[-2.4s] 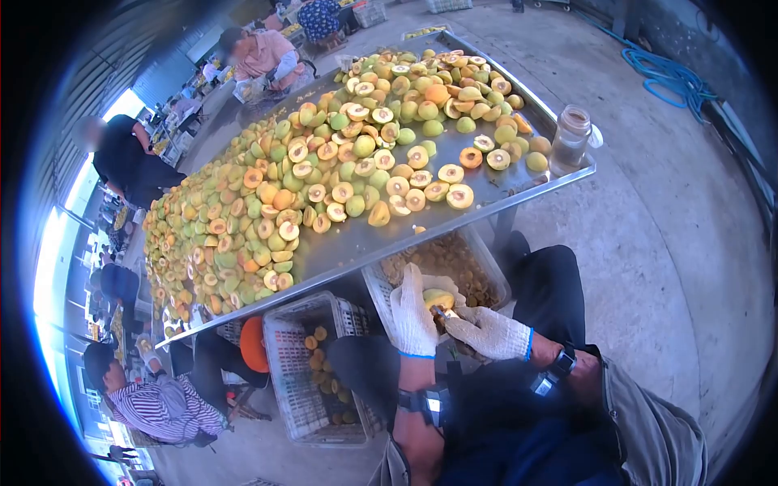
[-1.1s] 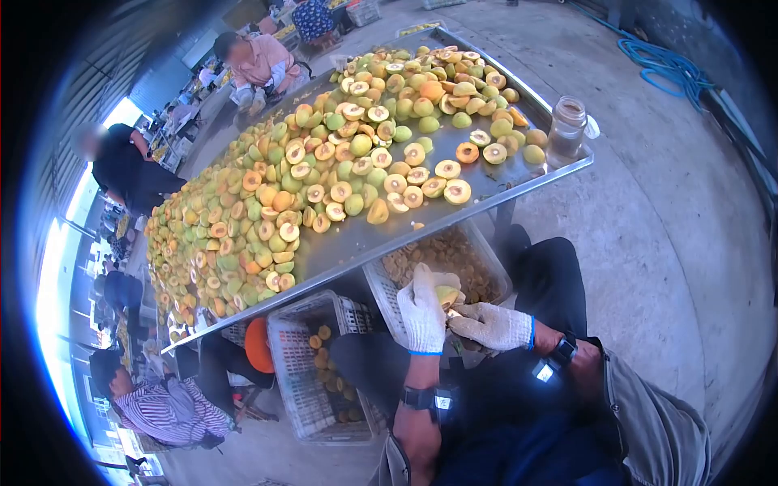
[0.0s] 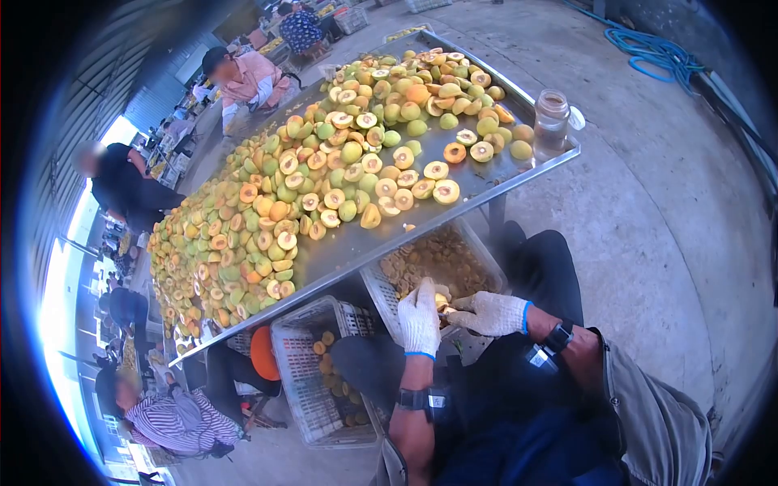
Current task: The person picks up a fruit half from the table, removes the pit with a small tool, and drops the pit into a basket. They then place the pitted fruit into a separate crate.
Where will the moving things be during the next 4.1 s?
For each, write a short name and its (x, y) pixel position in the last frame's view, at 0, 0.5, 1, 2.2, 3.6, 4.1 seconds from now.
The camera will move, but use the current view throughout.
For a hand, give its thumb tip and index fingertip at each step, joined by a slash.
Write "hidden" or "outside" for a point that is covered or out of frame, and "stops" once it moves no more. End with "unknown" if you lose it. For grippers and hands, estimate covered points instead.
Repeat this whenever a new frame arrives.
small metal pitting tool: (449, 310) (452, 302) (449, 296) (449, 290) (467, 278) (464, 282)
yellow-green peach half: (440, 300) (416, 306) (299, 385) hidden hidden hidden
left hand: (424, 278)/(443, 291) (380, 288)/(411, 283) (304, 381)/(282, 378) (429, 282)/(442, 278) (436, 286)/(426, 278) (364, 227)/(356, 229)
right hand: (449, 316)/(455, 318) (451, 310)/(459, 313) (448, 306)/(460, 301) (448, 302)/(450, 278) (466, 291)/(472, 280) (461, 294)/(472, 288)

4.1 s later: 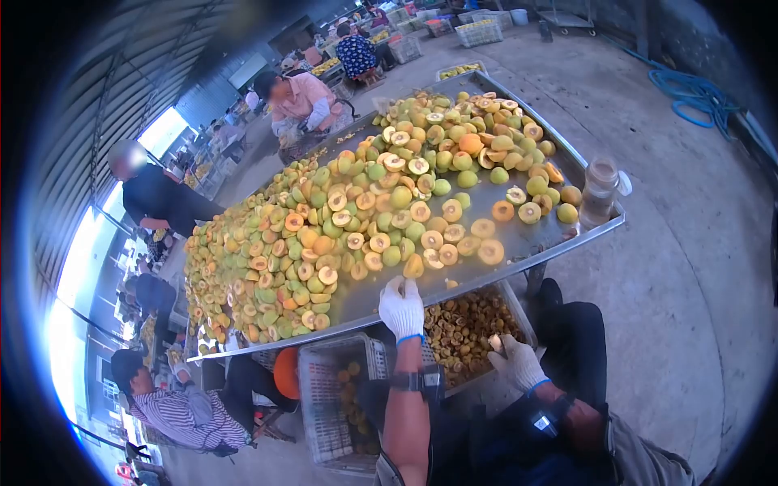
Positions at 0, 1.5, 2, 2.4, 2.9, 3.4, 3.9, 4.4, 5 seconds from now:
small metal pitting tool: (496, 344) (485, 333) (481, 346) (480, 345) (488, 341) (489, 348) (460, 368) (453, 365) (454, 372)
orange-yellow peach half: (413, 266) (455, 336) (454, 350) (451, 348) (463, 357) (444, 352) (440, 359) (440, 362) (444, 367)
left hand: (407, 280)/(399, 280) (446, 334)/(466, 319) (442, 347)/(454, 332) (444, 349)/(448, 334) (452, 349)/(466, 347) (421, 354)/(440, 334) (409, 361)/(429, 339) (407, 357)/(433, 346) (424, 355)/(439, 350)
right hand: (491, 355)/(503, 350) (477, 346)/(483, 337) (469, 362)/(470, 357) (464, 359)/(470, 333) (481, 352)/(485, 341) (487, 361)/(488, 349) (462, 379)/(469, 367) (453, 372)/(465, 367) (452, 381)/(461, 373)

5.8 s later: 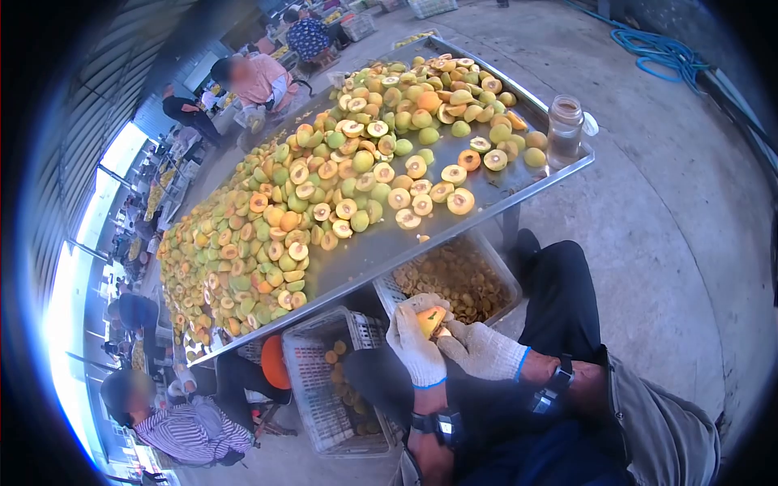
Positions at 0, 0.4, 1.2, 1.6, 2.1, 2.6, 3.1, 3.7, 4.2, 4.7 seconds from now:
small metal pitting tool: (442, 332) (447, 330) (446, 339) (453, 327) (460, 325) (462, 323) (464, 317) (464, 308) (464, 299) (468, 301)
orange-yellow peach half: (430, 321) (440, 318) (442, 323) (449, 315) (451, 317) (454, 310) (455, 303) (450, 312) (420, 309) (321, 400)
left hand: (400, 305)/(430, 302) (415, 296)/(441, 303) (416, 303)/(448, 306) (425, 289)/(455, 301) (427, 297)/(455, 301) (426, 290)/(452, 294) (430, 284)/(452, 290) (429, 297)/(444, 306) (425, 312)/(415, 301) (329, 397)/(313, 393)
right hand: (444, 344)/(444, 339) (451, 336)/(448, 336) (449, 335)/(456, 364) (456, 328)/(457, 348) (458, 328)/(463, 352) (462, 327)/(462, 335) (462, 320)/(465, 325) (468, 333)/(472, 329) (473, 300)/(467, 317) (477, 297)/(466, 323)

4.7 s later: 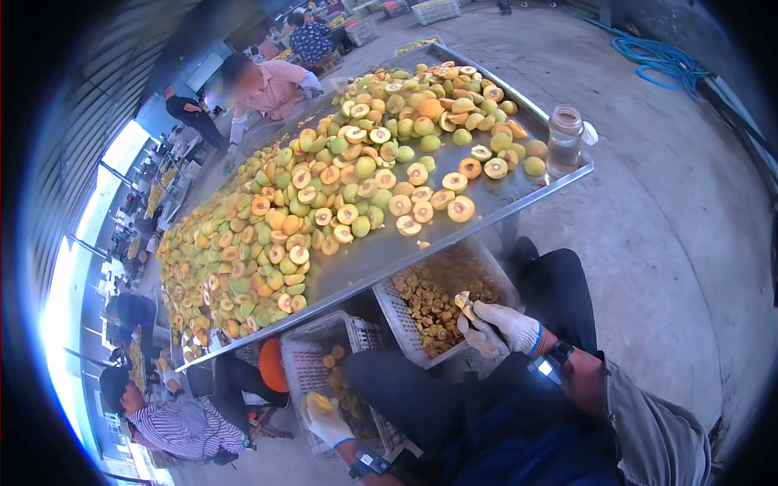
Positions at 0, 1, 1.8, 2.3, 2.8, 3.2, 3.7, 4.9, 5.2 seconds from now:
small metal pitting tool: (467, 307) (476, 324) (468, 329) (464, 321) (471, 329) (469, 333) (468, 336) (478, 298) (472, 303)
left hand: (328, 400)/(312, 396) (465, 312)/(472, 300) (456, 327)/(460, 309) (457, 321)/(456, 303) (459, 327)/(464, 308) (456, 327)/(462, 310) (448, 331)/(455, 310) (411, 220)/(397, 227) (406, 224)/(396, 223)
right hand: (476, 303)/(465, 329) (478, 325)/(472, 347) (467, 345)/(477, 356) (463, 331)/(465, 346) (462, 350)/(460, 346) (465, 354)/(469, 353) (470, 355)/(483, 359) (472, 313)/(477, 324) (466, 318)/(471, 325)

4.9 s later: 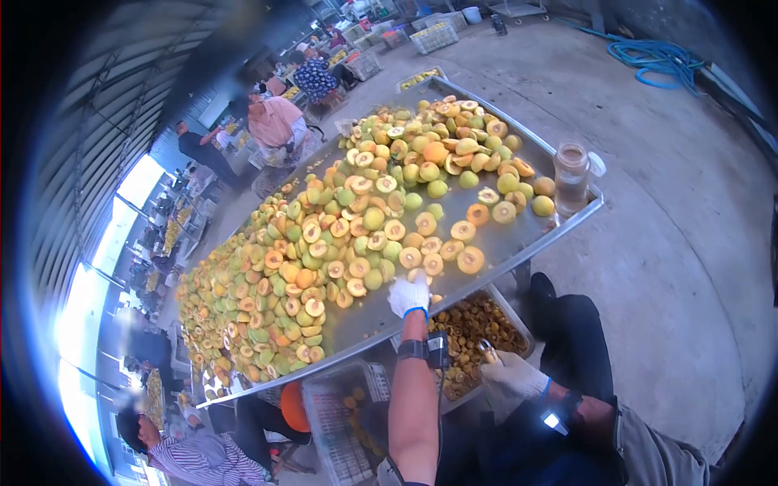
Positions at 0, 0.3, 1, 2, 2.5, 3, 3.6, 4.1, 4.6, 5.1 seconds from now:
small metal pitting tool: (489, 352) (482, 358) (461, 371) (454, 376) (454, 383) (455, 387) (460, 390) (462, 396) (466, 401) (469, 390)
pale yellow-green peach half: (418, 276) (413, 278) (431, 365) (440, 375) (439, 381) (441, 383) (449, 386) (450, 394) (458, 393) (456, 377)
left hand: (421, 273)/(408, 279) (416, 278)/(406, 277) (404, 360)/(424, 340) (404, 369)/(435, 354) (403, 375)/(437, 362) (405, 370)/(443, 364) (419, 370)/(454, 374) (427, 372)/(459, 382) (442, 367)/(466, 387) (427, 355)/(461, 363)
right hand: (482, 367)/(488, 377) (476, 374)/(482, 379) (466, 386)/(475, 377) (457, 387)/(458, 366) (454, 393)/(455, 372) (455, 397)/(456, 388) (461, 403)/(456, 408) (461, 406)/(464, 420) (464, 406)/(482, 425) (472, 390)/(485, 408)

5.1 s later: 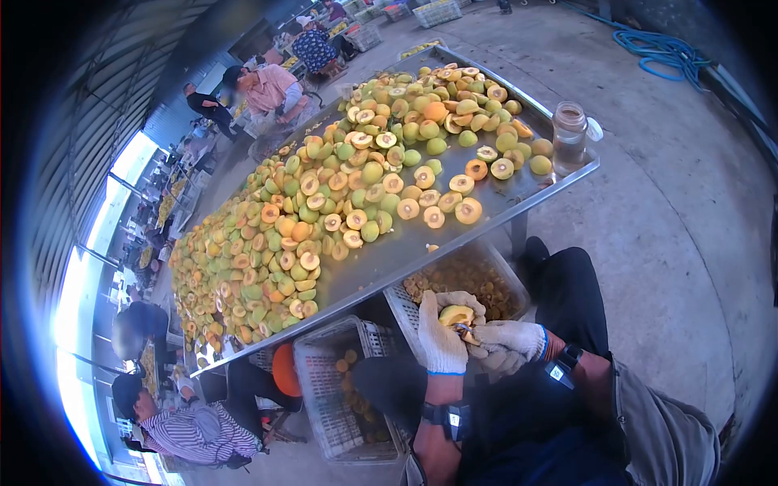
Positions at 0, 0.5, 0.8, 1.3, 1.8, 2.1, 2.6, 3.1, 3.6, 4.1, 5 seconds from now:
small metal pitting tool: (469, 333) (475, 305) (467, 313) (474, 310) (490, 298) (501, 287) (509, 286) (464, 322) (481, 316) (471, 333) (477, 327)
pale yellow-green peach half: (456, 317) (424, 322) hidden hidden hidden hidden hidden hidden hidden hidden hidden
large yellow peach half: (468, 210) (468, 210) (468, 210) (468, 210) (468, 210) (471, 208) (440, 237) (444, 320) (439, 336) (450, 340) (461, 327)
left hand: (427, 295)/(461, 304) (401, 309)/(421, 305) (295, 369)/(292, 366) (469, 314)/(455, 307) (441, 276)/(434, 275) (467, 207)/(448, 218) (439, 232)/(433, 226) (413, 321)/(432, 299) (419, 327)/(437, 316) (429, 332)/(452, 318) (434, 326)/(459, 313)
right hand: (473, 333)/(486, 354) (482, 306)/(486, 336) (472, 321)/(476, 332) (475, 325)/(476, 313) (484, 306)/(484, 314) (494, 294)/(494, 304) (503, 290)/(500, 299) (469, 337)/(472, 323) (466, 330)/(469, 311) (463, 342)/(463, 329) (471, 332)/(476, 325)

